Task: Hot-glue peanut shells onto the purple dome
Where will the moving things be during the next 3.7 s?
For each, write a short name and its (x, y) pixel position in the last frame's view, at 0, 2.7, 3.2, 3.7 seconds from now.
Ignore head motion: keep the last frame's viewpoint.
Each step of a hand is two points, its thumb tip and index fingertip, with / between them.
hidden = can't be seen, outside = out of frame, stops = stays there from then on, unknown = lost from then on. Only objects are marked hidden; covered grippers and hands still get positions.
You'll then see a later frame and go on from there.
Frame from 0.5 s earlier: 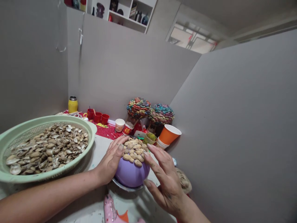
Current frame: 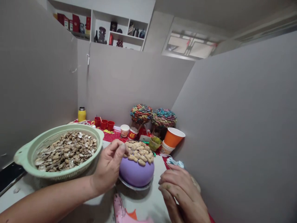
pink hot glue gun: (124, 214) (190, 162) (187, 159) (186, 162)
yellow bottle: (82, 114) (83, 113) (82, 113) (85, 103)
left hand: (124, 143)/(128, 152) (87, 111)/(85, 110) (88, 111)/(87, 110) (92, 101)/(90, 101)
right hand: (168, 188)/(161, 193) (175, 159)/(171, 164) (174, 161)/(171, 167) (172, 157)/(169, 164)

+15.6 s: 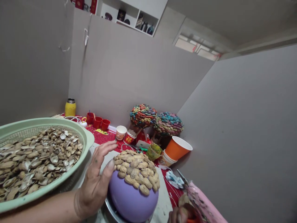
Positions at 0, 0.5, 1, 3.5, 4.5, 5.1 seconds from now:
purple dome with peanut shells: (134, 186) (137, 188) (139, 192) (138, 175) stops
left hand: (110, 163)/(116, 148) (110, 186)/(115, 163) (129, 177)/(134, 168) (130, 208)/(131, 200) (130, 212)/(126, 200) (130, 211)/(125, 199)

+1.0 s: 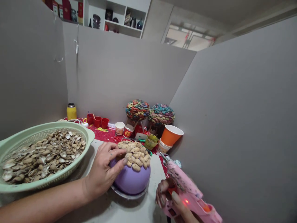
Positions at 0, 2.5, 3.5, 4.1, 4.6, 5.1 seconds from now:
pink hot glue gun: (188, 193) (169, 206) (158, 210) stops
purple dome with peanut shells: (131, 168) (133, 159) stops
left hand: (123, 159)/(127, 152) (124, 179)/(126, 175) (125, 181)/(123, 176) stops
right hand: (172, 192)/(161, 189) (155, 214)/(153, 209) (148, 218)/(155, 219) (145, 213)/(153, 215) stops

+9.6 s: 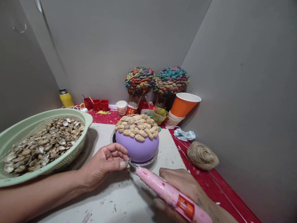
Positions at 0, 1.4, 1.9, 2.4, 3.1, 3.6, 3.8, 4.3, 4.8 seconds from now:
pink hot glue gun: (169, 194) (168, 196) (173, 192) (192, 176) (173, 171) stops
single peanut shell: (129, 162) (127, 159) (127, 159) (117, 160) (88, 128) (103, 125) (108, 125) (122, 136) (119, 128)
left hand: (129, 165)/(127, 155) (126, 161)/(124, 152) (126, 161)/(125, 151) (116, 161)/(113, 148) (89, 129)/(84, 120) (105, 127)/(100, 118) (109, 129)/(106, 119) (124, 140)/(124, 131) (118, 129)/(122, 128)
right hand: (152, 192)/(169, 199) (149, 192)/(164, 198) (155, 190)/(168, 197) (182, 177)/(190, 180) (164, 139)/(159, 123) (137, 139)/(135, 112) (140, 143)/(140, 114) (140, 147)/(139, 117) (141, 148)/(141, 117)

